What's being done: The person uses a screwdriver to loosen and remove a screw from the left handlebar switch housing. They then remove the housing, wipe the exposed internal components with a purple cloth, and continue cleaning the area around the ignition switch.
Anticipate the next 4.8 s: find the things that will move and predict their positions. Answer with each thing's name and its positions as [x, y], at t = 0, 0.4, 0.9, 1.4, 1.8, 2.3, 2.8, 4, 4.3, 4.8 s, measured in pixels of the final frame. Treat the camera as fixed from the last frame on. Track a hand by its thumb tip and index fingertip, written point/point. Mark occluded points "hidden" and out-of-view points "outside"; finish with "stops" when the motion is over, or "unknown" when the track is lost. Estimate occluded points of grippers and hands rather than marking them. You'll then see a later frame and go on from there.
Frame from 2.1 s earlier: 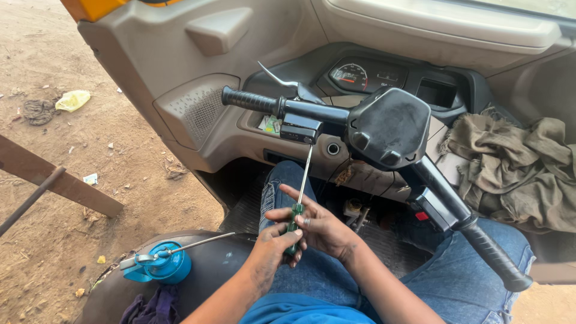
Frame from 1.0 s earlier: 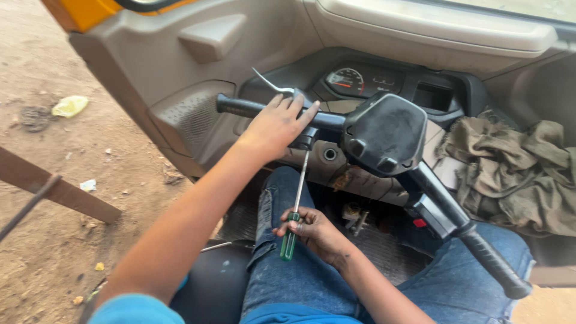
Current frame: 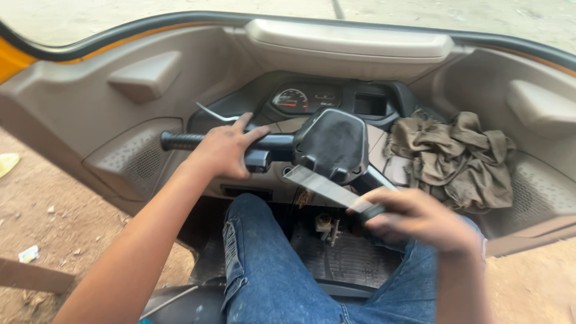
green-handled screwdriver: [351, 202] [410, 119] [396, 111] [400, 118] [441, 115] [431, 124] [433, 129] stops
right hand: [374, 225]/[359, 212] [411, 128]/[403, 116] [406, 118]/[399, 109] [410, 128]/[403, 115] [461, 127]/[450, 115] [444, 134]/[437, 114] [442, 93]/[439, 78] [268, 178]/[266, 179] stops

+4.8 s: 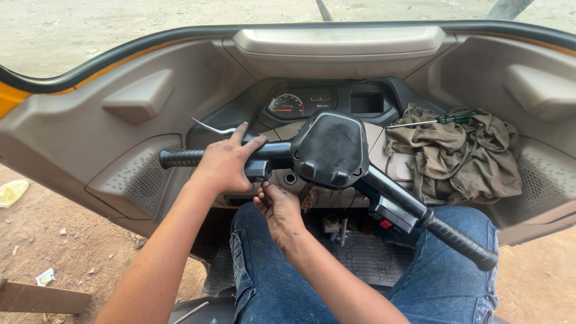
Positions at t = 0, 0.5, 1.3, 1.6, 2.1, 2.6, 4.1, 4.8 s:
left hand: [250, 186]/[263, 138] [245, 184]/[264, 139] [253, 187]/[265, 138] [252, 191]/[264, 139] [249, 197]/[209, 175] [266, 193]/[263, 193] [267, 184]/[265, 182] [263, 189]/[261, 186]
right hand: [268, 183]/[264, 186] [265, 181]/[264, 184] [263, 187]/[259, 192] [262, 182]/[266, 147] [266, 189]/[263, 146] [266, 192]/[258, 145] [268, 187]/[240, 136] [268, 184]/[241, 134]

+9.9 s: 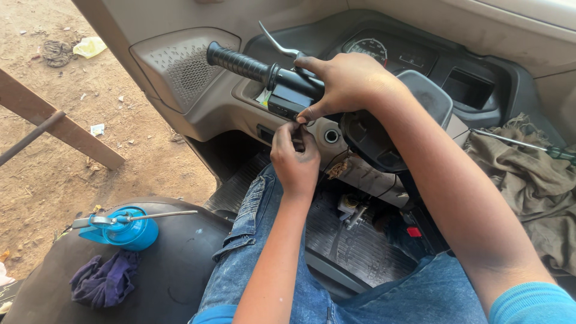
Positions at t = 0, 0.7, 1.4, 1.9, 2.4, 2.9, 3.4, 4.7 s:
green-handled screwdriver: [538, 148] [538, 148] [538, 148] [538, 148] [538, 148] [541, 155] outside [268, 186]
left hand: [305, 128]/[300, 126] [303, 121]/[299, 125] [285, 132]/[275, 131] [241, 87]/[265, 23] [239, 83]/[255, 28] [251, 78]/[256, 36] [245, 85]/[237, 23] [288, 141]/[289, 141]
right hand: [305, 126]/[304, 59] [302, 126]/[301, 59] [295, 126]/[296, 61] [303, 125]/[313, 60] outside [573, 171]/outside outside [262, 202]/[244, 195]

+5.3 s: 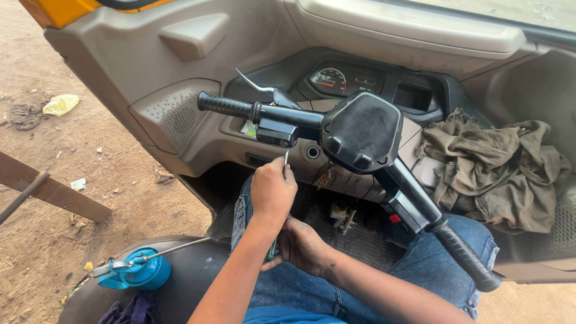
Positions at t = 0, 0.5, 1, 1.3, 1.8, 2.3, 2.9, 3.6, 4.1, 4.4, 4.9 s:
green-handled screwdriver: [278, 207] [281, 206] [276, 206] [279, 207] [276, 206] [280, 207] [282, 207] [293, 207] [463, 161] [452, 122] [437, 131]
left hand: [287, 166]/[287, 167] [275, 184]/[275, 189] [274, 255]/[263, 251] [278, 249]/[265, 260] [281, 243]/[273, 252] [283, 250]/[269, 263] [287, 242]/[275, 260] [266, 183]/[254, 151] [267, 144]/[297, 106] [272, 141]/[303, 105] [278, 144]/[302, 106]
right hand: [279, 216]/[258, 219] [271, 227]/[274, 225] [263, 227]/[269, 227] [274, 227]/[267, 222] [277, 225]/[267, 215] [280, 227]/[272, 217] [272, 218]/[268, 212] [286, 201]/[283, 215] [455, 167]/[437, 180] [455, 132]/[457, 126] [435, 115]/[434, 108]

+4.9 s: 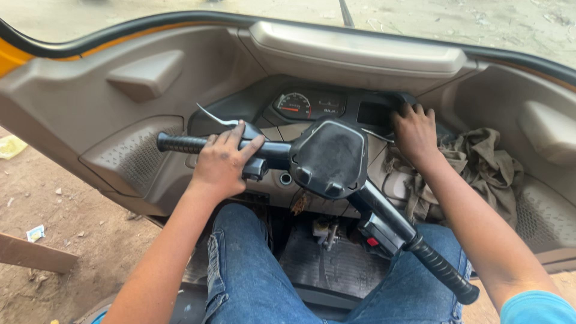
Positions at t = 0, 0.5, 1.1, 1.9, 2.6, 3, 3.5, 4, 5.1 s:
right hand: [397, 126]/[395, 119] [410, 127]/[410, 113] [263, 182]/[254, 184] [265, 179]/[259, 181] [263, 178]/[259, 181] stops

